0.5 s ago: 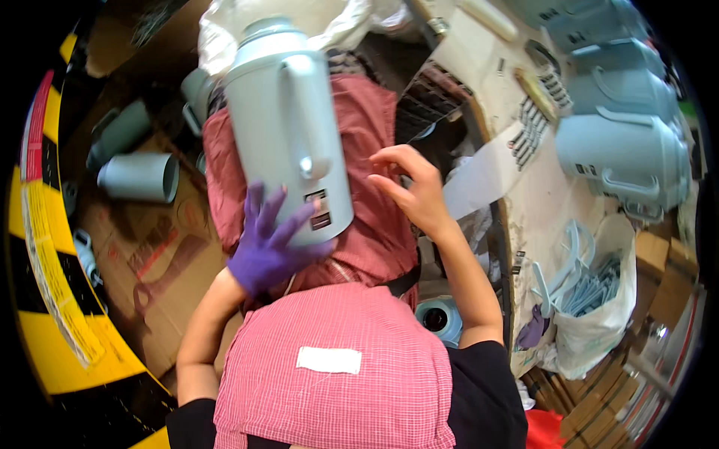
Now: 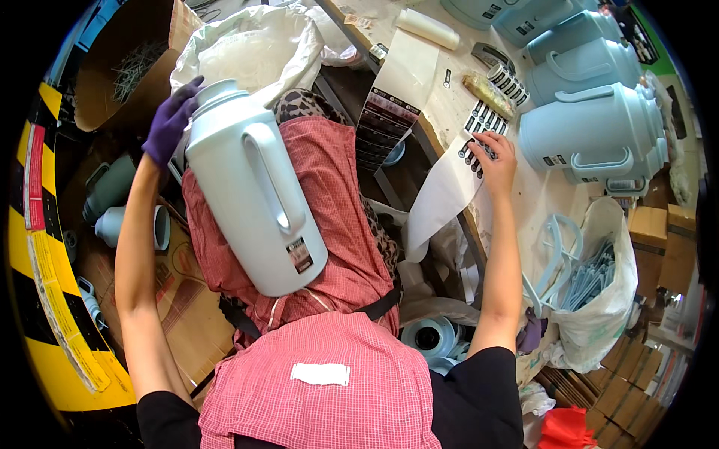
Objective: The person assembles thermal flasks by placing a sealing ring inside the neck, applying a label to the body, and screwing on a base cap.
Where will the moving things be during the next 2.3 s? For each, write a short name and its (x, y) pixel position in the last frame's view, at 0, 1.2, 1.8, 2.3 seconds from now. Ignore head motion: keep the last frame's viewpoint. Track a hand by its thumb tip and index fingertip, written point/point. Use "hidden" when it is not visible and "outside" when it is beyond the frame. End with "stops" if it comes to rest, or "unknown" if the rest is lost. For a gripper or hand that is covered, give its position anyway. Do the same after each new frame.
left hand: (194, 99)/(203, 91) (225, 164)/(226, 167) (227, 146)/(215, 155) (237, 145)/(206, 122)
right hand: (470, 147)/(475, 138) (256, 157)/(261, 153) (254, 145)/(263, 141) (245, 144)/(258, 102)

